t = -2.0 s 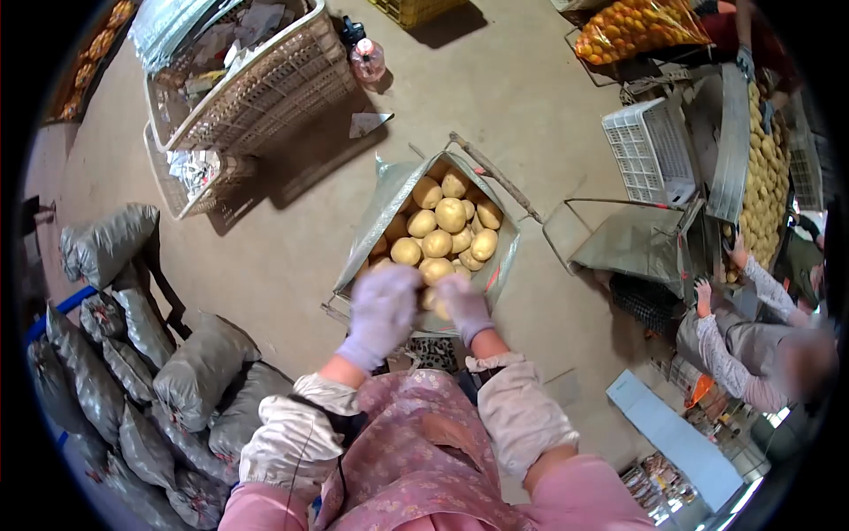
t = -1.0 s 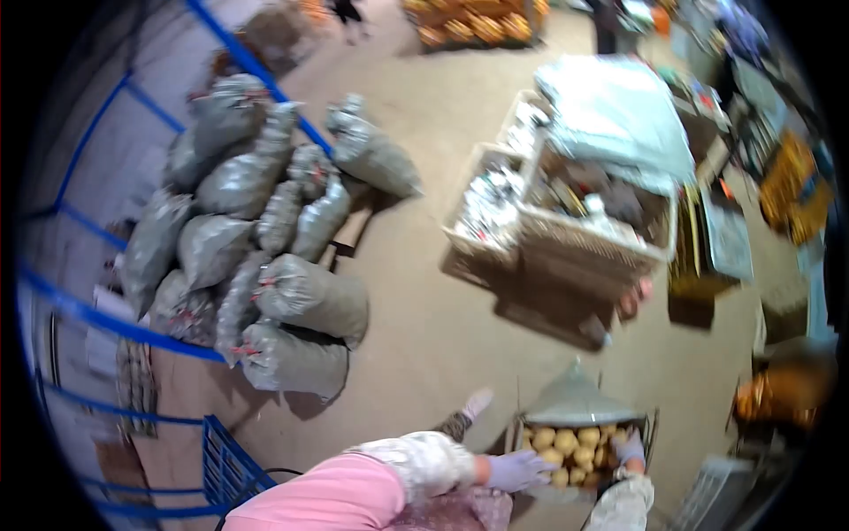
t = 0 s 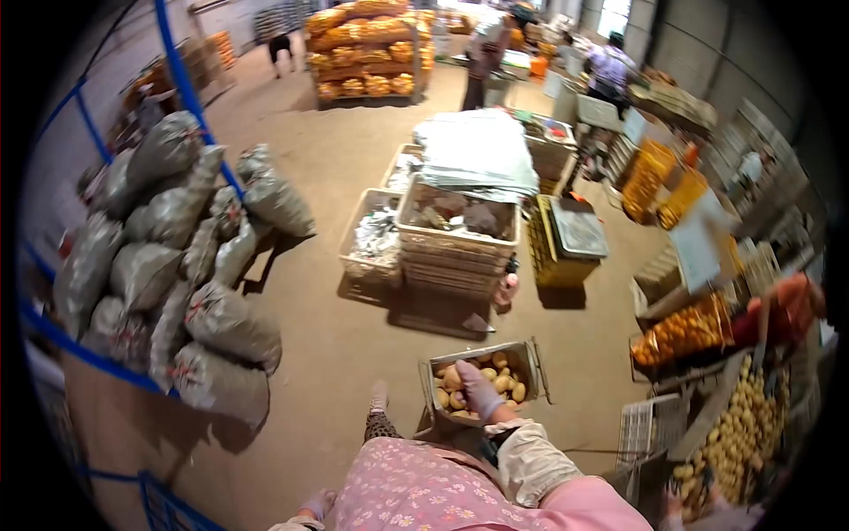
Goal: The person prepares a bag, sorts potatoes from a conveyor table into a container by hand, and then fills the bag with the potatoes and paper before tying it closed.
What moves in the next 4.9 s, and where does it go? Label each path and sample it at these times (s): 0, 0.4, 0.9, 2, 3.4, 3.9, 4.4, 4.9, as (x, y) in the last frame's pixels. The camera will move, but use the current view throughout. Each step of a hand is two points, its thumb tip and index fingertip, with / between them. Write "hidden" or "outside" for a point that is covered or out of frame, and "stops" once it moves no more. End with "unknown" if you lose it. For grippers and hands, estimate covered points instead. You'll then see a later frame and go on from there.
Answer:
yellow potato: (454, 377) (457, 369) (742, 274) hidden hidden hidden hidden hidden
crumpled white paper: hidden hidden hidden hidden (476, 326) (475, 404) (490, 418) (498, 378)
left hand: (334, 500)/(335, 495) (313, 414)/(312, 411) (356, 350)/(359, 349) (459, 249)/(464, 243) (443, 308)/(437, 316) (444, 356)/(451, 356) (491, 381)/(490, 382) (475, 349)/(479, 350)
right hand: (458, 365)/(450, 375) (456, 359)/(459, 360) (716, 296)/(728, 298) (483, 466)/(481, 466) (464, 362)/(477, 364) (521, 423)/(515, 425) (529, 443)/(527, 441) (493, 387)/(505, 381)

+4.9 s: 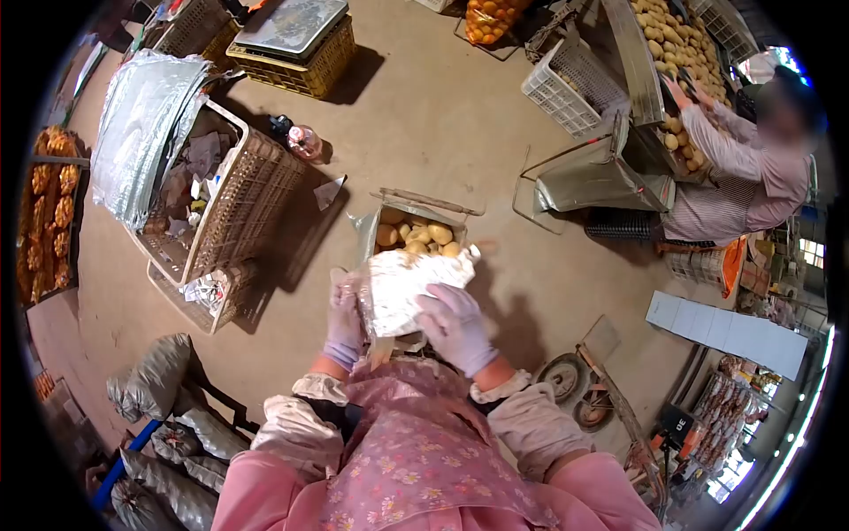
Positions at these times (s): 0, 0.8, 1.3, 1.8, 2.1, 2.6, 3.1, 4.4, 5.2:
green woven sack: (411, 246) (411, 246) (411, 246) (411, 246) (411, 246) (411, 246) (408, 266) (295, 237) (254, 435)
crumpled white paper: (414, 288) (427, 263) (423, 266) (422, 263) (424, 261) (421, 272) (418, 272) (315, 276) (274, 458)
wooden stick with metal hooks: (430, 200) (430, 200) (425, 211) (427, 212) (441, 207) (446, 178) (446, 178) hidden hidden
left hand: (358, 288)/(363, 280) (418, 288)/(425, 268) (407, 282)/(422, 262) (428, 297)/(438, 265) (433, 295)/(437, 265) (429, 298)/(434, 268) (426, 296)/(434, 268) (268, 241)/(280, 237) (280, 474)/(276, 470)
right hand: (426, 318)/(426, 298) (379, 318)/(377, 304) (452, 239)/(470, 228) (466, 272)/(470, 259) (471, 225)/(481, 216) (434, 366)/(431, 371) (447, 305)/(457, 305) (398, 269)/(398, 276) (217, 401)/(224, 409)

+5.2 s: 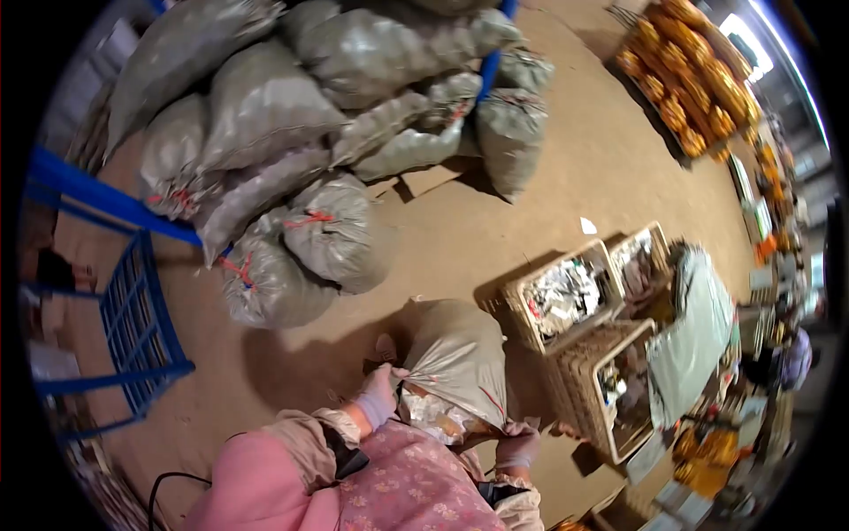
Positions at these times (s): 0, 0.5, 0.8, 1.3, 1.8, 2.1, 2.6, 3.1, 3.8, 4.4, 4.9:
green woven sack: (451, 369) (401, 292) (420, 258) (430, 204) (423, 172) (416, 164) (416, 167) (414, 163) (421, 173) (422, 177) (414, 166)
crumpled white paper: (435, 414) (410, 308) (448, 272) (452, 212) (434, 164) (417, 156) (419, 157) (425, 150) (438, 152) (427, 151) (418, 150)
red tie string: hidden hidden hidden hidden hidden hidden (436, 152) (423, 144) (468, 151) (463, 154) (419, 168)
left hand: (390, 362)/(401, 368) (337, 307)/(347, 305) (390, 287)/(393, 291) (403, 240)/(402, 247) (379, 186)/(376, 188) (368, 182)/(374, 189) (375, 173)/(394, 182) (381, 183)/(393, 185) (447, 182)/(437, 178) (455, 186)/(440, 184) (433, 178)/(438, 187)
right hand: (529, 423)/(522, 431) (456, 261)/(453, 270) (487, 223)/(491, 232) (488, 152)/(493, 162) (451, 128)/(449, 133) (450, 118)/(442, 122) (458, 120)/(460, 120) (459, 138)/(462, 143) (471, 114)/(484, 118) (449, 118)/(459, 120) (419, 115)/(423, 120)

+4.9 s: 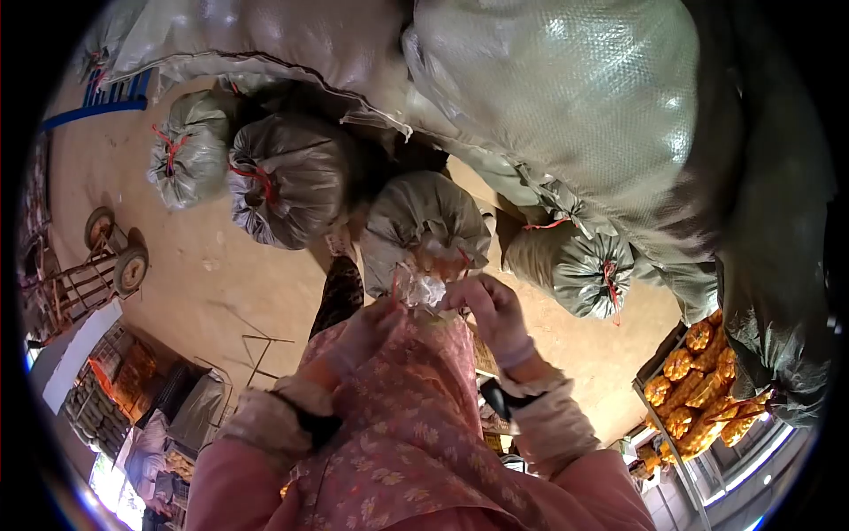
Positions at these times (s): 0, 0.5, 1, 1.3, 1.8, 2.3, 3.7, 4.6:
green woven sack: (424, 239) (431, 228) (431, 215) (427, 220) (428, 218) (431, 219) (426, 219) (421, 220)
red tie string: (406, 283) (427, 262) (449, 262) (428, 265) (437, 245) (413, 258) (467, 311) (453, 249)
left hand: (402, 313)/(399, 315) (468, 322)/(461, 312) (416, 270)/(421, 251) (435, 294)/(431, 289) (431, 259)/(436, 266) (371, 224)/(385, 231) (441, 252)/(434, 243) (423, 282)/(443, 269)
right hand: (466, 286)/(460, 298) (438, 307)/(433, 276) (442, 263)/(435, 260) (439, 254)/(434, 258) (424, 299)/(428, 290) (467, 272)/(455, 279) (422, 269)/(428, 252) (450, 269)/(471, 235)

